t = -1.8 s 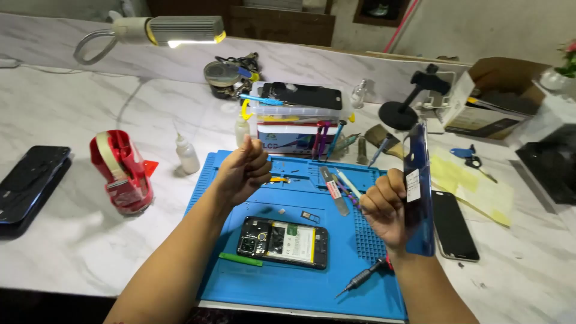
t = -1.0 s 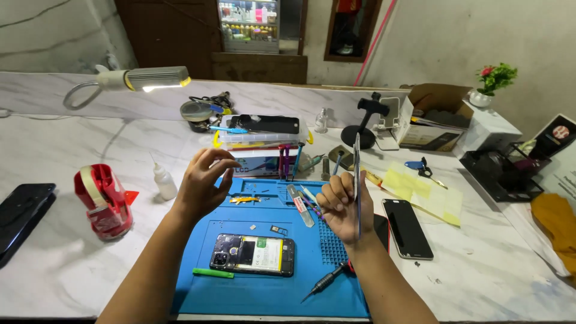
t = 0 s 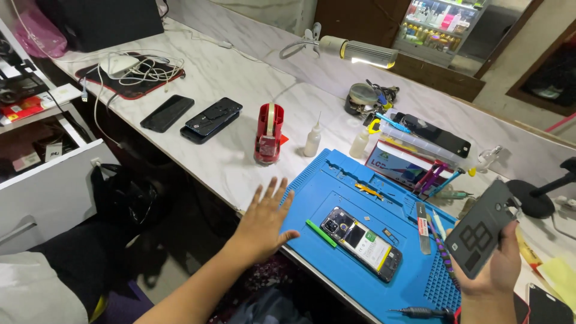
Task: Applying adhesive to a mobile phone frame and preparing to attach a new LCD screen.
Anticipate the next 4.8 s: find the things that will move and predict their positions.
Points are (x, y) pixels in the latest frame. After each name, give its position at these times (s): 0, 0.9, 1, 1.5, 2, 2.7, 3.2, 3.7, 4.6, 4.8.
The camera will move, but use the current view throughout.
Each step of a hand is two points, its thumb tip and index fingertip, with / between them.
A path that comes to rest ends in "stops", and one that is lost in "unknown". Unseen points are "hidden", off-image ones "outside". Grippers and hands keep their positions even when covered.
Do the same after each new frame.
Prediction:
dark grey phone back cover: (482, 229) (458, 222) (458, 223) (454, 223) (422, 217) (405, 258) stops
white adhesive tube: hidden hidden hidden hidden hidden (434, 212) (463, 233) (467, 224) stops
left hand: (302, 233)/(293, 190) (306, 240)/(299, 206) (307, 241)/(304, 207) (314, 231)/(320, 227) (280, 197)/(284, 178) (429, 187)/(415, 151) (420, 200)/(415, 206) (421, 212)/(421, 200) (413, 228)/(412, 217) (414, 217)/(407, 224)
right hand: (516, 222)/(484, 203) (453, 223)/(467, 222) (452, 223)/(468, 221) (450, 225)/(465, 224) (421, 229)/(428, 228) (406, 237)/(439, 209) (454, 228)/(463, 217) (450, 219)/(455, 218) (456, 220)/(459, 217) (459, 221)/(462, 219)

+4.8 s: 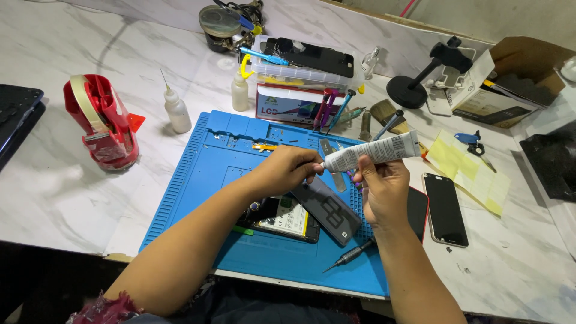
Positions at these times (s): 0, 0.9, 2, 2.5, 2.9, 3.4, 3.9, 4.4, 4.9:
dark grey phone back cover: (326, 210) (326, 210) (325, 206) (334, 173) (343, 115) (344, 113) (347, 113) (352, 116) (352, 116)
white adhesive tube: (372, 152) (376, 151) (399, 141) (418, 154) (395, 159) (384, 161) (384, 164) (385, 166) (381, 168)
left hand: (321, 165)/(318, 175) (326, 171)/(321, 176) (302, 179)/(293, 165) (307, 145)/(313, 147) (316, 155)/(310, 147) (313, 152)/(309, 145) (314, 153)/(310, 146) (316, 157)/(314, 151) (315, 156)/(313, 150)
right hand: (363, 154)/(365, 150) (368, 150)/(373, 148) (405, 135)/(404, 139) (400, 146)/(414, 139) (368, 153)/(386, 142) (360, 155)/(365, 150) (356, 159)/(359, 155) stops

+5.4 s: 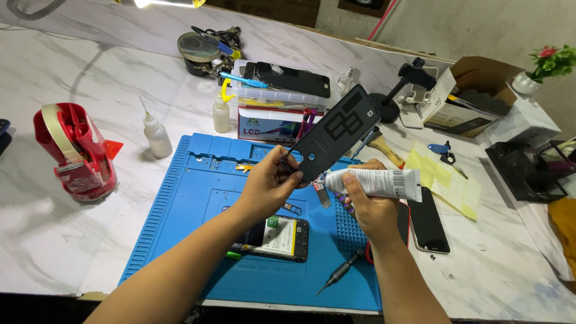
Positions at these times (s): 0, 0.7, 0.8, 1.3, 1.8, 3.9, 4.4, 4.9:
dark grey phone back cover: (335, 135) (338, 137) (337, 137) (337, 137) (337, 139) hidden hidden (292, 152)
white adhesive tube: (373, 184) (366, 185) (368, 186) (367, 187) (371, 187) hidden hidden (357, 162)
left hand: (301, 176)/(299, 170) (301, 177)/(299, 172) (302, 178)/(299, 173) (299, 177)/(298, 172) (299, 177)/(298, 172) (174, 213)/(178, 198) outside (288, 162)/(292, 164)

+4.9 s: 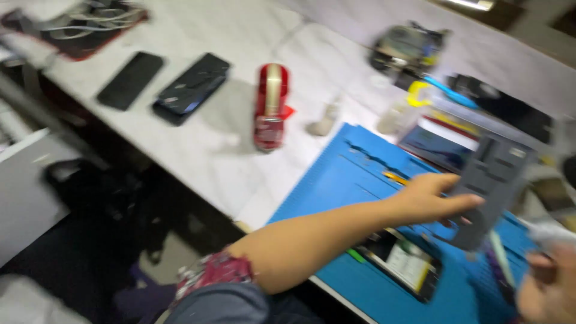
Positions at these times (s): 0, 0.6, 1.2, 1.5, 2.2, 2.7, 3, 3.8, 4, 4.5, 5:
dark grey phone back cover: (486, 192) (493, 208) (488, 205) (492, 208) (498, 218) (498, 228) (499, 233) (503, 249) (503, 252) (502, 255) (500, 247)
white adhesive tube: (553, 237) outside outside outside outside outside outside outside outside outside outside
left hand: (480, 202)/(474, 204) (490, 216)/(483, 225) (486, 214)/(481, 222) (487, 217)/(480, 227) (495, 228)/(489, 236) (492, 232)/(486, 243) (492, 239)/(483, 248) (499, 255)/(487, 261) (497, 258)/(486, 262) (491, 261)/(480, 266) (487, 251)/(477, 259)
right hand: (565, 252)/(563, 252) (569, 266)/outside (554, 262)/(552, 256) (554, 260)/(552, 255) (569, 258)/(567, 257) outside outside outside outside outside outside

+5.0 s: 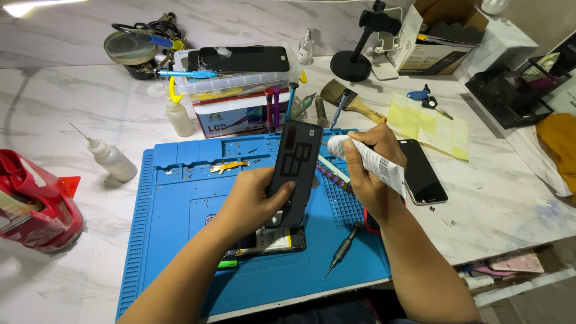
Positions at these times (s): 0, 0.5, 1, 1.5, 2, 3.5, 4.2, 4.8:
dark grey phone back cover: (295, 174) (298, 182) (299, 189) (301, 195) (306, 203) (309, 206) (307, 206) (303, 202)
white adhesive tube: (368, 161) (377, 156) (376, 160) (370, 162) (371, 164) (368, 169) (366, 170) (353, 185)
left hand: (290, 184)/(290, 193) (297, 192)/(296, 200) (301, 196)/(299, 205) (303, 202)/(301, 208) (306, 212)/(304, 217) stops
right hand: (348, 138)/(350, 138) (358, 134)/(360, 132) (358, 135)/(358, 134) (352, 139)/(352, 138) (351, 140)/(352, 140) (349, 144)/(349, 143) (346, 147)/(347, 145) (330, 163)/(331, 161)

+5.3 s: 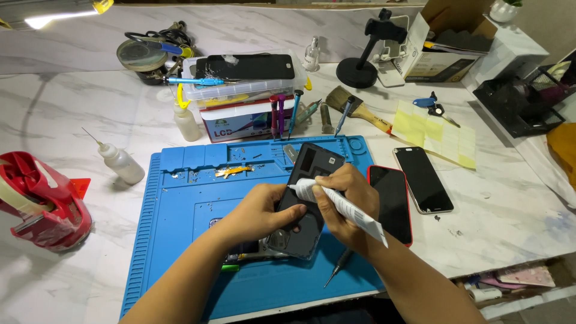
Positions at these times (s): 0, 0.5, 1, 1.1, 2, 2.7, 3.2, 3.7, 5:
dark grey phone back cover: (306, 202) (306, 202) (301, 166) (300, 163) (312, 180) (299, 167) (287, 156) (285, 157) (279, 152)
white adhesive tube: (342, 207) (342, 206) (330, 214) (329, 212) (348, 203) (330, 219) (327, 227) (321, 228) (323, 228)
left hand: (303, 211)/(303, 215) (303, 212)/(304, 214) (268, 164)/(306, 164) (258, 161)/(301, 162) (284, 182)/(311, 181) (270, 171)/(305, 172) (262, 159)/(306, 152) (259, 160)/(305, 154) (253, 156)/(296, 145)
right hand: (317, 185)/(317, 185) (316, 182)/(317, 185) (308, 191)/(306, 190) (307, 191)/(305, 190) (328, 180)/(328, 180) (303, 198)/(304, 196) (300, 209)/(304, 203) (292, 213)/(295, 205) (292, 213)/(295, 206)

